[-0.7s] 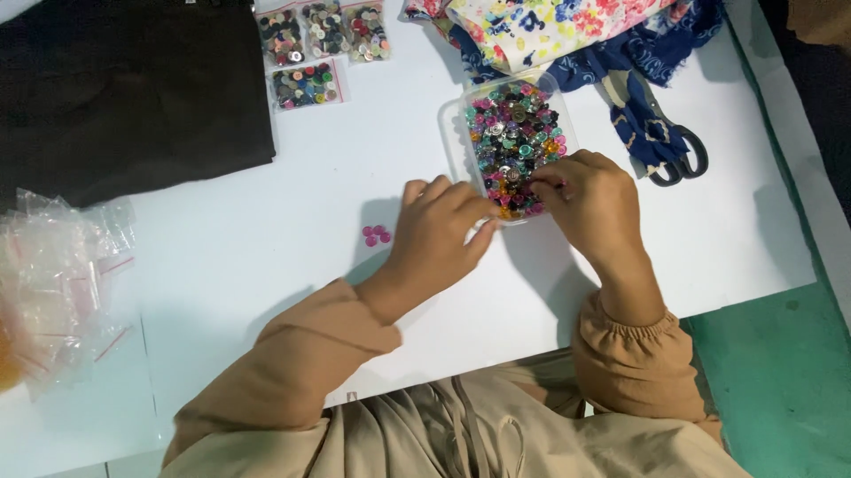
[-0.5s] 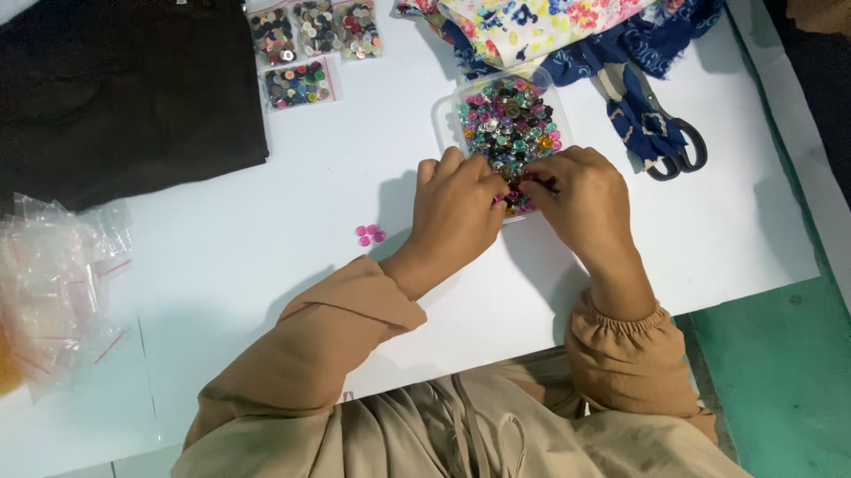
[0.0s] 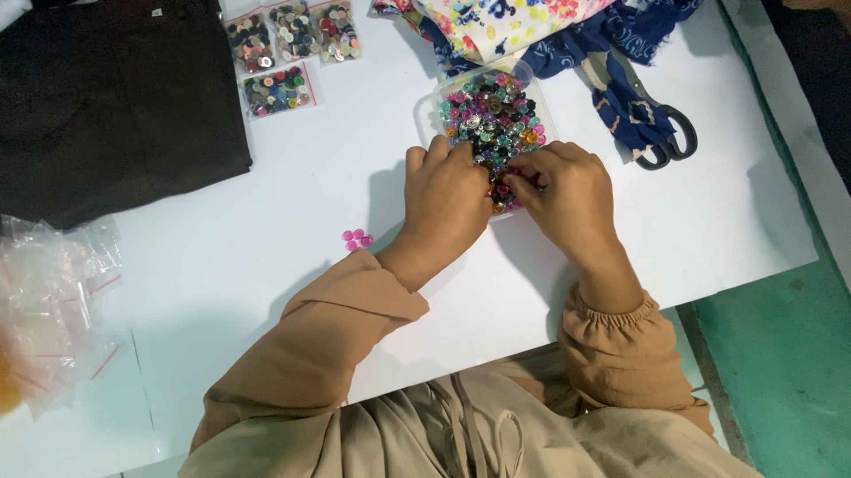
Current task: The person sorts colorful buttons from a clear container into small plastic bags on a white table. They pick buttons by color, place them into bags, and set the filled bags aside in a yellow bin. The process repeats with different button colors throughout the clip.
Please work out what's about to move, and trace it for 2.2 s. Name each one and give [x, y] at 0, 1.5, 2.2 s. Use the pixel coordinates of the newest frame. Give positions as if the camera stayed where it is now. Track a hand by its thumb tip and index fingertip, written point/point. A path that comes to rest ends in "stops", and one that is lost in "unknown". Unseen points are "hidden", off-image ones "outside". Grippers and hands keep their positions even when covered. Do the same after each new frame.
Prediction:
pink button: [509, 173] [370, 246] hidden
left hand: [477, 197]/[475, 192] [351, 264]/[338, 254] [446, 234]/[443, 227]
right hand: [513, 177]/[514, 164] [375, 249]/[374, 238] [528, 159]/[521, 155]

